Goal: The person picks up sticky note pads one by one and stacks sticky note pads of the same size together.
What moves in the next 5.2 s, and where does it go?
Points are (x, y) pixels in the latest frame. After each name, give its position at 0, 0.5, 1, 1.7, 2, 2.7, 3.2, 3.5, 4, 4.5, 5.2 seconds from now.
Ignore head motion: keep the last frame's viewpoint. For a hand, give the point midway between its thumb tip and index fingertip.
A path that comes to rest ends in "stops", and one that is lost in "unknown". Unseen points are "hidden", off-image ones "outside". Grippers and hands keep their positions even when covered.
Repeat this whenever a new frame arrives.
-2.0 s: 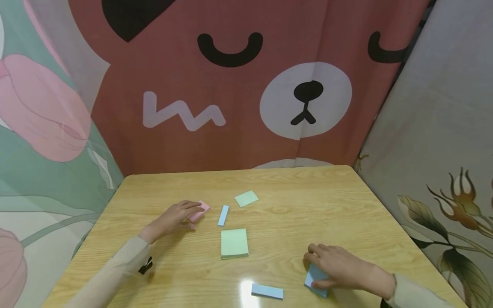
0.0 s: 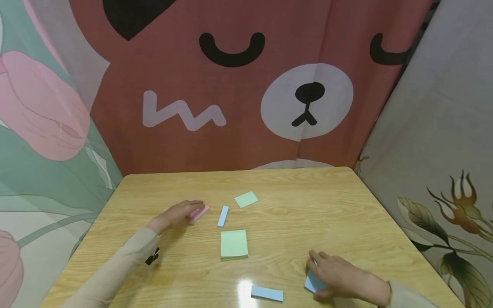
wide blue sticky note pad: (318, 281) (318, 280) (318, 278) (314, 274) (311, 272) (305, 268) (299, 265) (296, 265) (291, 262) (284, 260) (276, 255)
right hand: (313, 285) (314, 284) (315, 282) (308, 275) (306, 273) (300, 267) (293, 265) (292, 265) (286, 263) (279, 260) (272, 255)

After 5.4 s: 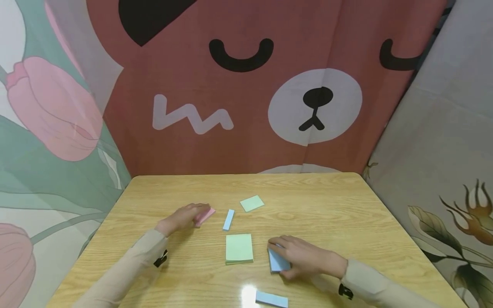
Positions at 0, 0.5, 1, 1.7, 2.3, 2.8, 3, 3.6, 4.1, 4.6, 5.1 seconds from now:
wide blue sticky note pad: (279, 259) (275, 256) (272, 253) (270, 249) stops
right hand: (275, 259) (272, 256) (268, 253) (266, 250) (268, 249) unknown

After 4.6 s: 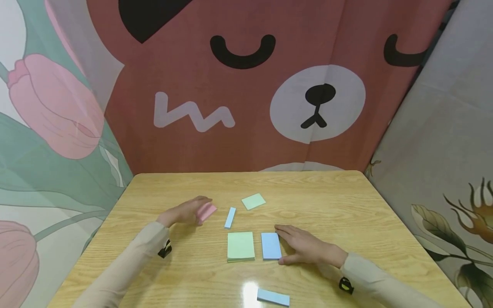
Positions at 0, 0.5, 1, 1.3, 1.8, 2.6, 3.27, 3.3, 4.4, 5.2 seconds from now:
left hand: (208, 212) (209, 205) (210, 204) (210, 204) (212, 203) (211, 206) stops

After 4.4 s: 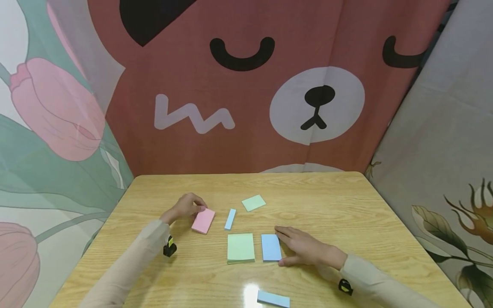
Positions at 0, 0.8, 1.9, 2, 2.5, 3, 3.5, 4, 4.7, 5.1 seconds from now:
pink sticky note pad: (203, 221) (207, 218) (219, 217) (222, 217) (228, 219) (239, 222) (249, 224) (257, 227) (265, 232) (268, 234)
left hand: (207, 209) (208, 206) (218, 206) (220, 207) (227, 209) (237, 212) (248, 214) (255, 216) (263, 221) (267, 224)

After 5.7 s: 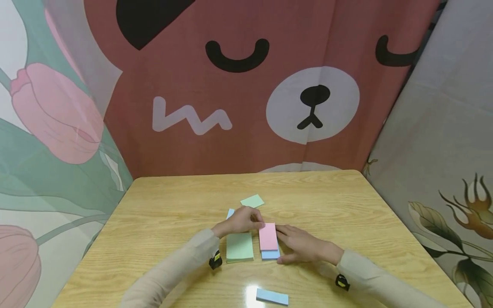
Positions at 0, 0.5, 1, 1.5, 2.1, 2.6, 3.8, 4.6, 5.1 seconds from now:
left hand: (266, 227) (266, 230) (268, 233) (268, 235) (268, 235) (268, 235) (268, 245) (266, 248) (265, 249)

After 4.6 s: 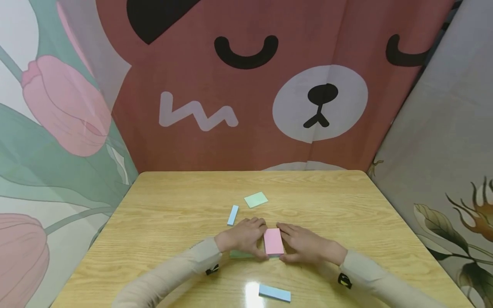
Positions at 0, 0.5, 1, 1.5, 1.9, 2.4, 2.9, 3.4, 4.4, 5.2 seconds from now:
right hand: (280, 244) (287, 238) (284, 230) (281, 214) (276, 207) (268, 202) (261, 201) stops

